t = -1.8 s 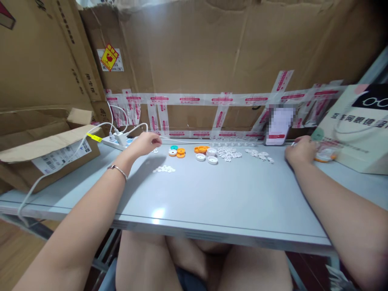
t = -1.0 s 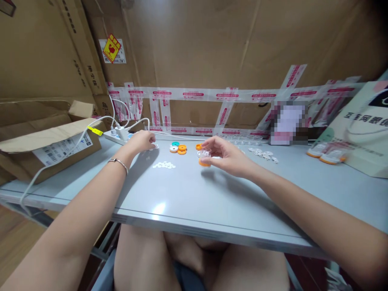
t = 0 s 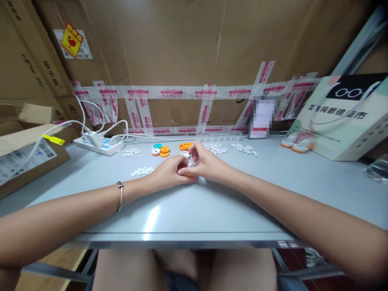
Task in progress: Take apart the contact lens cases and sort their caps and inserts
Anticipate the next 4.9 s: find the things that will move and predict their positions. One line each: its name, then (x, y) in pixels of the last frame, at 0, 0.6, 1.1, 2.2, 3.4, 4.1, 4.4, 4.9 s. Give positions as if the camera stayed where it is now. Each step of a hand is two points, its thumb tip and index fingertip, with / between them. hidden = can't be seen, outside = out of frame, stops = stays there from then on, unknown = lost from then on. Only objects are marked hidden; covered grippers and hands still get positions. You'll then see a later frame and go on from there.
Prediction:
white lens basket holder: (192, 164) (192, 164) (191, 165) (189, 163) (190, 163) (190, 164) (188, 158) (195, 150)
left hand: (198, 180)/(186, 173) (195, 177)/(187, 174) (194, 178)/(191, 173) (192, 175)/(191, 168) (194, 176)/(191, 172) (195, 177)/(190, 171) (195, 176)/(190, 171) (195, 172)/(193, 158)
right hand: (181, 173)/(191, 156) (183, 170)/(198, 166) (186, 172)/(191, 165) (191, 137)/(188, 130) (191, 169)/(187, 161) (192, 165)/(187, 164) (188, 160)/(183, 157) (189, 155)/(194, 146)

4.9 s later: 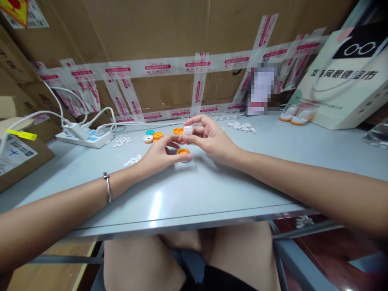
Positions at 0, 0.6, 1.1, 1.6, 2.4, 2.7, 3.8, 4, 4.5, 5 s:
white lens basket holder: (188, 131) (186, 119) (181, 124) (185, 132) (186, 132) (183, 129) (171, 122) (171, 121) (180, 123) (184, 120)
left hand: (190, 155)/(186, 142) (187, 123)/(189, 117) (179, 131)/(185, 121) (182, 136)/(189, 130) (184, 136)/(190, 131) (186, 136)/(187, 128) (176, 126)/(176, 119) (173, 126)/(176, 114) (182, 127)/(177, 126) (181, 130)/(186, 116)
right hand: (182, 137)/(186, 127) (186, 125)/(188, 131) (185, 127)/(177, 126) (185, 129)/(180, 131) (186, 132)/(184, 135) (183, 131)/(184, 137) (221, 134)/(224, 133) (217, 122)/(221, 122) (184, 130)/(178, 126) (184, 126)/(185, 123)

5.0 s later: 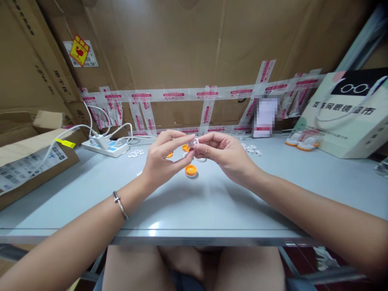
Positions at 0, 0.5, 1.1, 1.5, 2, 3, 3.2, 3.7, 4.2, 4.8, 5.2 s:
orange lens case cap: (191, 170) (191, 170) (191, 170) (191, 170) (191, 170) (191, 170) (191, 170) (191, 170) (191, 170) (191, 169) (191, 162)
white lens basket holder: (196, 142) (196, 150) (196, 151) (195, 152) (193, 155) (191, 147) (195, 149) (237, 135) (239, 147) hidden hidden
left hand: (192, 150)/(198, 140) (193, 152)/(199, 149) (193, 153)/(198, 149) (193, 154)/(196, 151) (190, 154)/(197, 154) (188, 150)/(193, 149) (194, 153)/(194, 160) (193, 154)/(195, 145) (193, 154)/(196, 149) (194, 179)/(188, 170) (194, 178)/(189, 174)
right hand: (196, 148)/(196, 145) (195, 149)/(190, 148) (196, 148)/(191, 149) (195, 149)/(191, 150) (192, 153)/(192, 155) (217, 142)/(220, 143) (200, 154)/(194, 147) (234, 134)/(234, 132) (239, 146)/(237, 145) (190, 180)/(192, 168) (190, 167)/(192, 163)

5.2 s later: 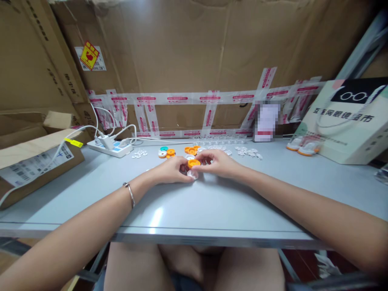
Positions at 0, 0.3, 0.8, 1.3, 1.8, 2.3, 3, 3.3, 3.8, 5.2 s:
orange lens case cap: (194, 163) (196, 150) (194, 156) stops
left hand: (197, 179)/(192, 175) (195, 179)/(195, 174) (195, 181)/(195, 173) (194, 175)/(195, 176) (196, 176)/(195, 176) (185, 166)/(185, 169) (169, 161)/(163, 165) (198, 175)/(201, 175) (198, 174)/(200, 179) (168, 161)/(165, 165)
right hand: (193, 168)/(194, 165) (195, 155)/(195, 148) (195, 156)/(195, 152) (191, 183)/(195, 173) (197, 184)/(196, 175) (198, 184)/(196, 175) (198, 184)/(195, 175) (198, 184)/(198, 174) (199, 183)/(200, 174) (199, 183)/(195, 174)

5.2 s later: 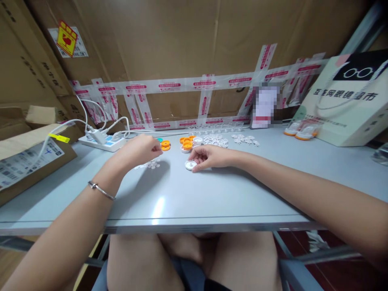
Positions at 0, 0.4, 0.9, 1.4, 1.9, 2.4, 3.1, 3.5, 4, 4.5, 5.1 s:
white round gear housing: (191, 165) (192, 164) (193, 163) (193, 163) (193, 163) (189, 163) (190, 160) (185, 153) (164, 142) (164, 145) (164, 146)
left hand: (160, 153)/(158, 157) (190, 162)/(189, 163) (191, 160)/(185, 160) (189, 160)/(187, 161) (191, 159)/(186, 161) (129, 152)/(131, 154) (166, 154)/(164, 152) (177, 154)/(178, 157) (160, 143)/(162, 145) (159, 144)/(161, 148) (185, 159)/(191, 156)
right hand: (193, 173)/(189, 164) (192, 170)/(191, 165) (192, 169)/(191, 164) (192, 168)/(192, 163) (191, 168)/(192, 164) (191, 169)/(187, 162) (190, 168)/(190, 159) (191, 167)/(187, 156) (190, 167)/(188, 159) (190, 167)/(188, 160) (207, 126)/(210, 131)

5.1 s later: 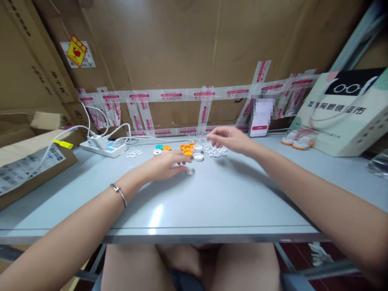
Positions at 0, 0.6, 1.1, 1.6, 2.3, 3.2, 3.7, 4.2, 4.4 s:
white and orange lens case: hidden (299, 143) hidden hidden (187, 170) (189, 166) stops
clear lens case cup: hidden (302, 134) hidden hidden (187, 164) (190, 157) (227, 117) (247, 138) (247, 138)
left hand: (185, 166)/(191, 163) (189, 171)/(193, 177) (133, 146)/(136, 149) (134, 154)/(137, 154) (186, 179)/(182, 166) (193, 173)/(188, 168) stops

